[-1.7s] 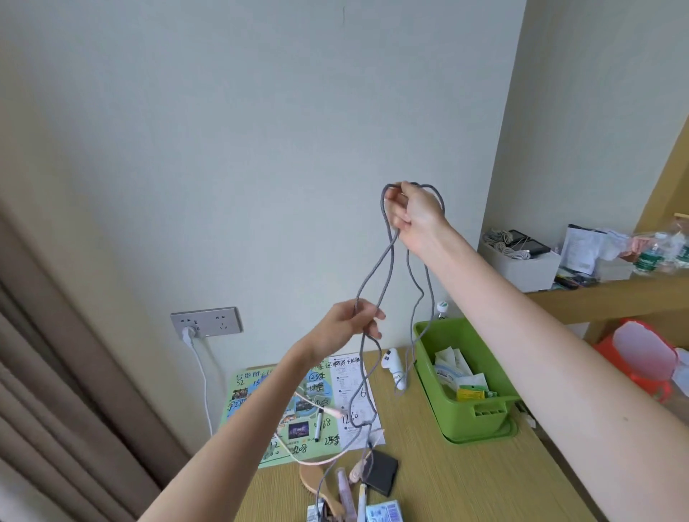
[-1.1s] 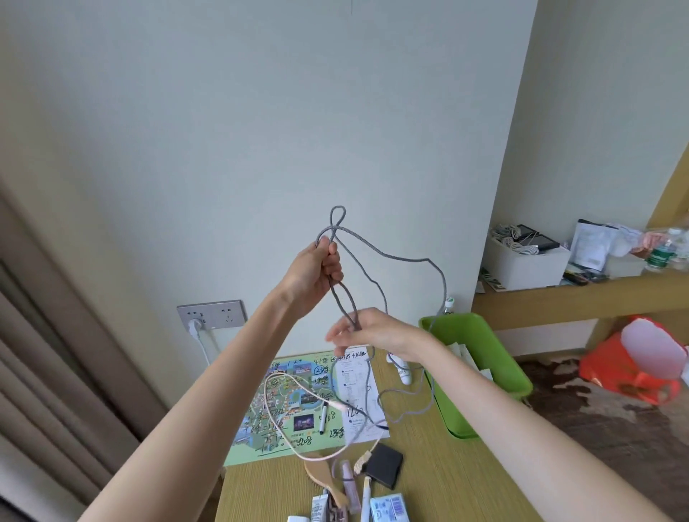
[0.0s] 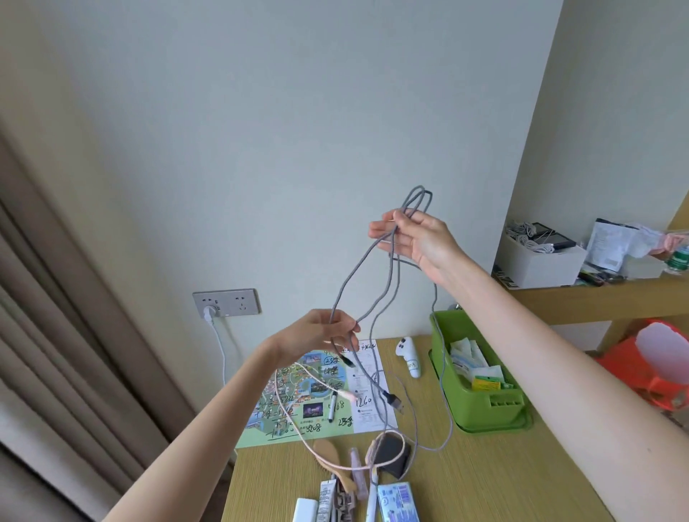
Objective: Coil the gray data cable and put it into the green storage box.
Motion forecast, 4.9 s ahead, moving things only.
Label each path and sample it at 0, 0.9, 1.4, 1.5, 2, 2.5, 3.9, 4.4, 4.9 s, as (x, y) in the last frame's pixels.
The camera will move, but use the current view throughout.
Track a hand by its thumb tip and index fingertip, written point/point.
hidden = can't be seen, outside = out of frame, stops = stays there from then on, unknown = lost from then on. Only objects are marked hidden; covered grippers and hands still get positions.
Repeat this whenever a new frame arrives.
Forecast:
gray braided data cable: (388, 285) (359, 296) (367, 262) (364, 255) (331, 260) (329, 241) (310, 236) (317, 260) (333, 274)
left hand: (354, 323)/(357, 334) (336, 289)/(343, 301) (326, 254)/(333, 276) (315, 240)/(322, 263) (265, 204)/(291, 208) (345, 234)/(335, 243) (302, 197)/(326, 193) (316, 223)/(335, 242) (337, 265)/(349, 272)
right hand: (393, 216)/(384, 221) (369, 275)/(372, 286) (369, 247)/(367, 259) (367, 257)/(373, 273) (381, 283)/(377, 295) (349, 214)/(342, 225) (350, 261)/(363, 277) (345, 244)/(344, 255) (344, 260)/(346, 259)

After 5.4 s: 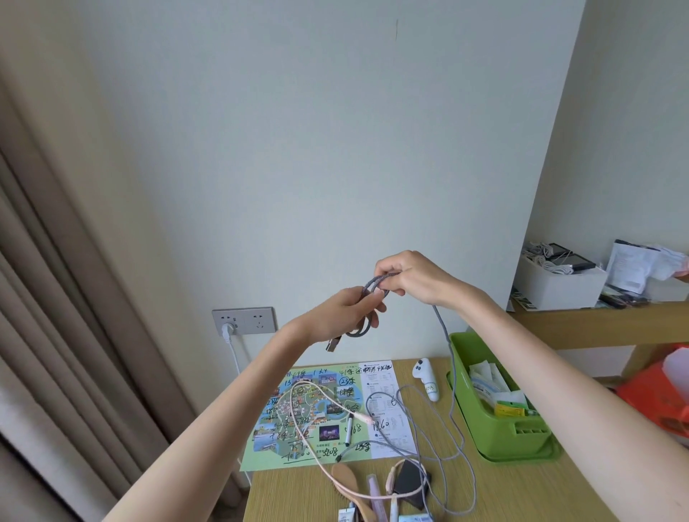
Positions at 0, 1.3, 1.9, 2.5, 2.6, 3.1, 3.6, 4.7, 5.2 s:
gray braided data cable: (366, 303) (361, 277) (320, 269) (355, 294) (360, 296) (365, 298) (374, 313) (362, 273) (297, 260)
left hand: (380, 290)/(382, 309) (359, 262)/(372, 276) (315, 247)/(327, 268) (356, 265)/(374, 293) (368, 277)/(379, 297) (367, 288)/(376, 302) (388, 300)/(383, 326) (358, 262)/(380, 273) (297, 248)/(304, 252)
right hand: (381, 284)/(382, 292) (372, 289)/(388, 315) (384, 277)/(394, 290) (364, 265)/(371, 267) (363, 267)/(372, 266) (377, 279)/(374, 276) (384, 296)/(376, 291) (365, 270)/(384, 303) (348, 286)/(366, 304)

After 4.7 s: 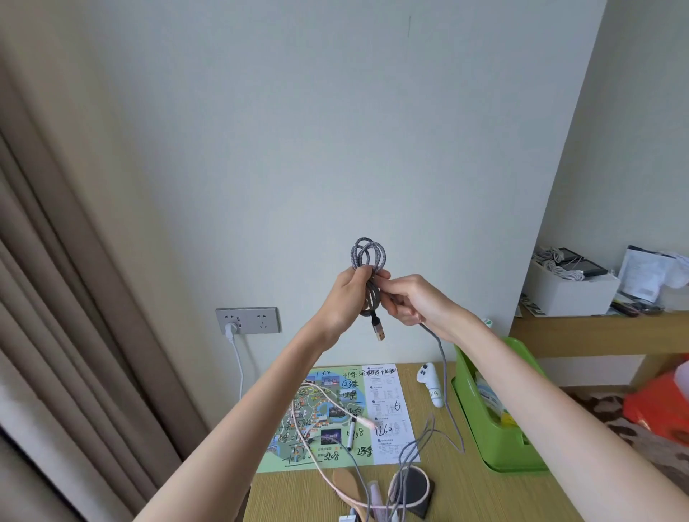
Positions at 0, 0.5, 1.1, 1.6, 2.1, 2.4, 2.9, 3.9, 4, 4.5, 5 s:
gray braided data cable: (369, 278) (303, 262) (282, 273) (348, 304) (349, 291) (346, 276) (326, 262) (351, 294) (357, 299) (348, 286) (352, 277)
left hand: (365, 266)/(388, 278) (303, 250)/(310, 255) (283, 260)/(291, 272) (348, 280)/(362, 309) (349, 274)/(365, 294) (347, 261)/(361, 278) (327, 245)/(341, 263) (353, 267)/(366, 293) (364, 272)/(374, 300) (351, 267)/(366, 285) (353, 263)/(373, 272)
right hand: (372, 274)/(391, 309) (355, 290)/(372, 310) (358, 261)/(363, 277) (354, 265)/(360, 272) (377, 254)/(378, 281) (360, 269)/(365, 299) (354, 282)/(367, 309) (359, 259)/(365, 271) (359, 262)/(365, 270) (386, 257)/(384, 287) (358, 268)/(363, 307)

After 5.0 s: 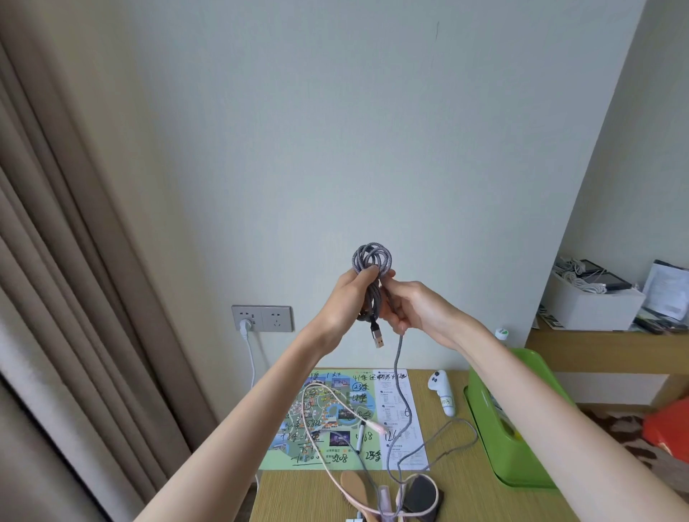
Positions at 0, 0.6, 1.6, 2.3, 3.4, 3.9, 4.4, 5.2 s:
gray braided data cable: (371, 280) (329, 263) (387, 311) (377, 279) (373, 293) (390, 303) (378, 275) (346, 265)
left hand: (373, 266)/(393, 276) (326, 245)/(336, 247) (397, 294)/(400, 316) (378, 266)/(399, 277) (381, 270)/(384, 293) (401, 287)/(402, 309) (379, 261)/(405, 268) (347, 242)/(359, 251)
right hand: (378, 271)/(382, 311) (378, 295)/(394, 314) (393, 268)/(402, 277) (384, 277)/(392, 306) (409, 278)/(409, 284) (408, 258)/(413, 274) (390, 275)/(398, 310) (392, 290)/(416, 310)

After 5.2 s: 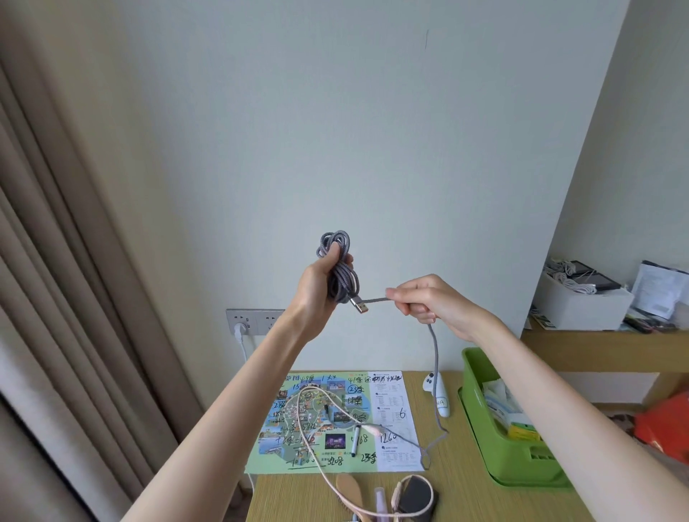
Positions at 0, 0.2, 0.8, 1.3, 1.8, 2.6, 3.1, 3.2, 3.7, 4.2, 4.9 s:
gray braided data cable: (339, 268) (343, 280) (388, 315) (359, 281) (330, 263) (350, 301) (350, 285) (350, 280) (320, 257) (334, 288) (362, 291)
left hand: (339, 245)/(351, 253) (346, 259)/(354, 279) (400, 301)/(400, 322) (364, 263)/(377, 273) (327, 245)/(340, 245) (371, 283)/(367, 304) (365, 264)/(365, 286) (364, 259)/(363, 284) (319, 230)/(336, 240) (342, 265)/(341, 290) (367, 276)/(369, 293)
right hand: (384, 292)/(408, 312) (401, 273)/(424, 291) (385, 262)/(394, 285) (387, 278)/(389, 300) (364, 290)/(384, 319) (361, 264)/(366, 281) (383, 260)/(386, 292) (378, 265)/(382, 298) (371, 288)/(393, 315) (389, 270)/(392, 283) (390, 261)/(392, 293)

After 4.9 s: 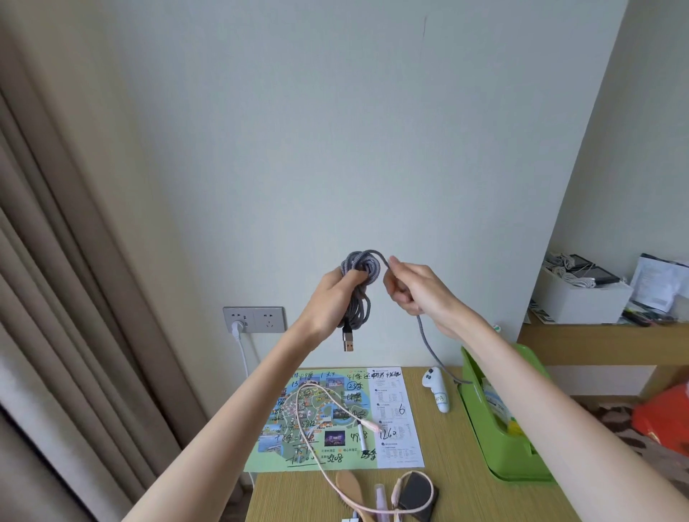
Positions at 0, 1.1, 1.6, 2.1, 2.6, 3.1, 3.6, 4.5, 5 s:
gray braided data cable: (360, 288) (336, 283) (369, 308) (368, 311) (370, 312) (397, 326) (365, 291) (345, 277) (348, 279)
left hand: (365, 273)/(367, 290) (343, 261)/(351, 277) (377, 324)/(375, 306) (371, 330)/(374, 291) (381, 318)/(370, 320) (406, 335)/(397, 337) (377, 292)/(349, 279) (345, 269)/(340, 279) (350, 271)/(346, 274)
right hand: (388, 257)/(391, 290) (384, 305)/(385, 303) (385, 299)/(382, 277) (378, 305)/(372, 296) (384, 305)/(388, 295) (381, 284)/(385, 295) (366, 311)/(362, 319) (380, 271)/(369, 275) (373, 281)/(370, 285)

